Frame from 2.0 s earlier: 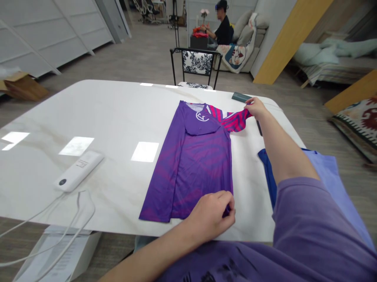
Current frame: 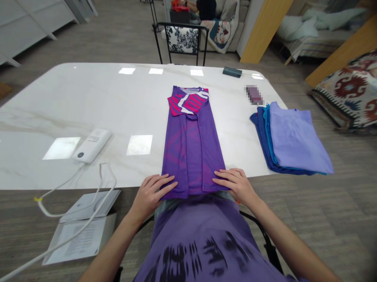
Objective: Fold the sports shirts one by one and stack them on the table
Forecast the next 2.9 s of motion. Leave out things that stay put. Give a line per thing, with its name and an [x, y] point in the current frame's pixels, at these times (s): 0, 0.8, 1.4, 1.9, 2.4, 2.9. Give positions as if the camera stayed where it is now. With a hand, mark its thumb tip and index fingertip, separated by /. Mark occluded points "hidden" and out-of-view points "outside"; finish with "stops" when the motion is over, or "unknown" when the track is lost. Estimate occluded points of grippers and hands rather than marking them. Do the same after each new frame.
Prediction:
purple sports shirt with pink-striped sleeve: [191, 143] [195, 138] [195, 143] [193, 130] [243, 129] [301, 142]
left hand: [163, 190]/[178, 183] [173, 106]/[172, 109] [181, 118]/[173, 117] [182, 110]/[173, 100] [251, 113]/[232, 83] [298, 113]/[293, 98]
right hand: [226, 184]/[212, 179] [219, 107]/[217, 110] [207, 118]/[213, 119] [212, 107]/[218, 98] [305, 119]/[288, 118] [336, 114]/[334, 107]

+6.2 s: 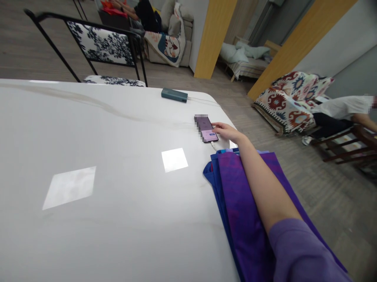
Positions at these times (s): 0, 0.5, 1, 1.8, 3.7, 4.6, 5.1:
purple sports shirt with pink-striped sleeve: [250, 211] [250, 211] [267, 215] outside hidden hidden hidden
right hand: [211, 131]/[209, 126] [213, 123]/[212, 123] [271, 184]/[282, 184] outside unknown

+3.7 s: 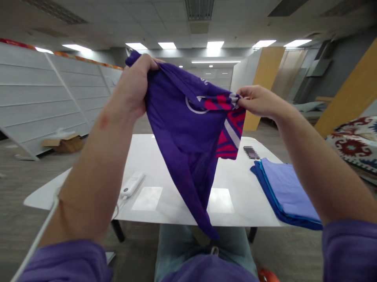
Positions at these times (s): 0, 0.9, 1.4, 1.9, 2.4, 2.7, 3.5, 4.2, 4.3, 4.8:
purple sports shirt with pink-striped sleeve: [188, 133] [219, 158] [205, 147] [186, 152] [198, 187] [195, 177] [156, 157] stops
lavender Li-Ning shirt: [289, 188] [289, 188] [289, 188] [289, 188] [289, 188] [289, 188] [300, 190] [251, 190] [253, 192] [237, 200]
left hand: [158, 68]/[162, 68] [173, 141]/[178, 132] [135, 107]/[141, 116] [156, 87]/[150, 95] [183, 138]/[179, 137] [188, 162]/[185, 156] [198, 203]/[197, 186] [267, 205]/[266, 200] [271, 212]/[270, 207] [228, 172]/[222, 156]
right hand: [235, 103]/[236, 103] [252, 71]/[251, 87] unknown

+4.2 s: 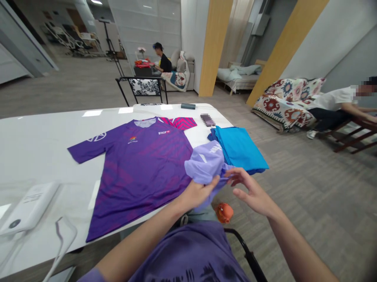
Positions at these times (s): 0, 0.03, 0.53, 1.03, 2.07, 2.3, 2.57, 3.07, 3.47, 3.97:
lavender Li-Ning shirt: [207, 163] [209, 165] [191, 189] [130, 183] [140, 163] [150, 160] [150, 163] [146, 169] stops
blue PEAK shirt: [242, 149] [242, 149] [242, 149] [242, 149] [242, 149] [242, 149] [242, 149] [224, 142] [239, 149] [249, 206]
left hand: [221, 178]/[220, 172] [224, 185]/[224, 178] [171, 162]/[165, 138] [26, 116]/[18, 103] [64, 110]/[65, 117] [98, 119]/[94, 123] [109, 130]/[101, 127] [148, 163]/[149, 156] [207, 156]/[208, 160] [253, 161]/[251, 167]
right hand: [232, 193]/[225, 175] [229, 192]/[223, 169] [200, 157]/[187, 154] [209, 132]/[208, 123] [165, 94]/[170, 92] [157, 105]/[164, 100] [168, 120]/[172, 116] [214, 136]/[222, 135] [248, 147]/[246, 149] [250, 204]/[246, 174]

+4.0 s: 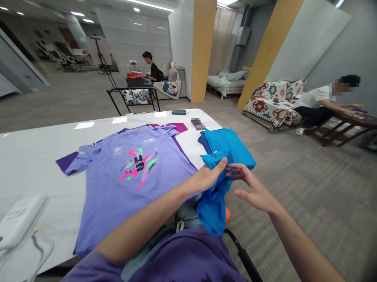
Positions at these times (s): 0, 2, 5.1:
blue PEAK shirt: [214, 192] [140, 172] [103, 217]
blue PEAK shirt: [231, 146] [231, 146] [213, 167]
left hand: [228, 156]/[231, 163] [98, 118]/[87, 114] [173, 92]/[168, 105]
right hand: [229, 196]/[227, 170] [156, 113]/[161, 109] [260, 138]/[312, 65]

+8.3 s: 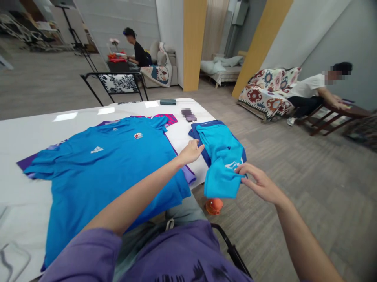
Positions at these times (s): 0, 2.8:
turquoise Adidas shirt: [223, 159] [145, 190]
left hand: [205, 145]/[202, 142] [99, 117]/[93, 114]
right hand: [239, 180]/[239, 179] [175, 120]/[178, 118]

